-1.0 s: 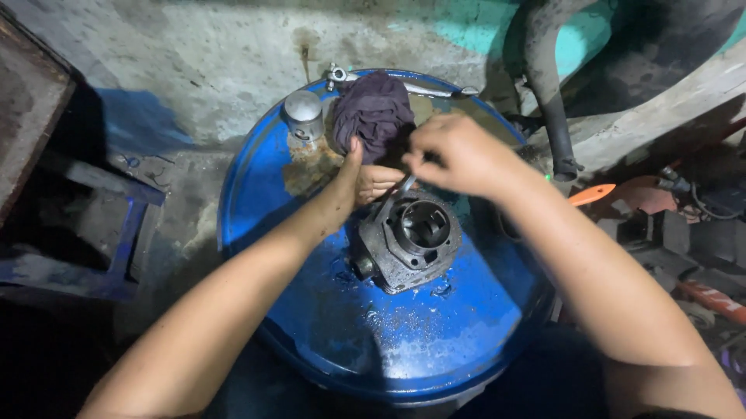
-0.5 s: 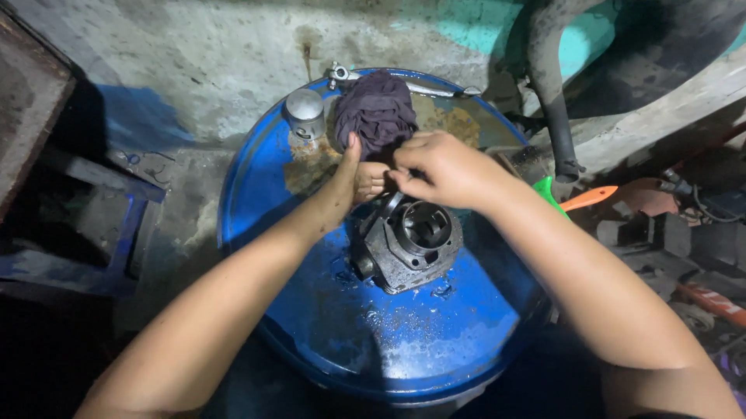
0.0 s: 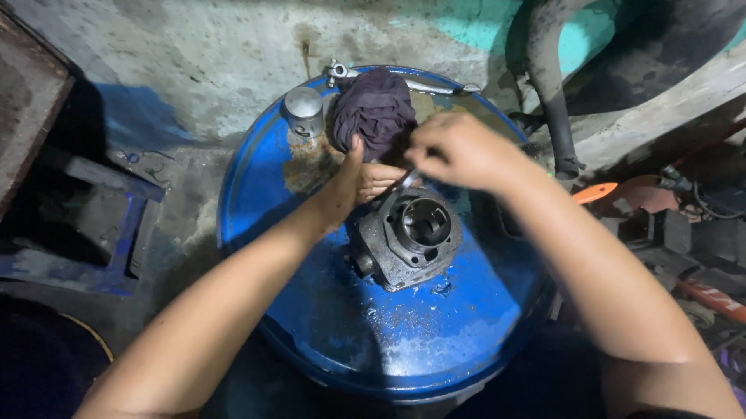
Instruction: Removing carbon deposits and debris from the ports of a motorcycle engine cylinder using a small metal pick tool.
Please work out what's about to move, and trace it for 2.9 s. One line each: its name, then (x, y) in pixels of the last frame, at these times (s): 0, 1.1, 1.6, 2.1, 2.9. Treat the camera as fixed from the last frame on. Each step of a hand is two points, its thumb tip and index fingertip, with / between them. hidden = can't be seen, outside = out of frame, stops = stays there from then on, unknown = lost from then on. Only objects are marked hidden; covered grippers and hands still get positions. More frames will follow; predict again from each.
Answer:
small metal pick tool: (407, 180) (398, 194) (413, 172) (407, 183) (439, 169)
left hand: (355, 124)/(417, 171) (354, 141)/(412, 180) (359, 136)/(417, 173) (354, 143)/(404, 173) (361, 145)/(419, 174)
right hand: (411, 159)/(421, 164) (395, 177)/(406, 183) (407, 157)/(428, 154) (399, 166)/(418, 172) (438, 151)/(468, 162)

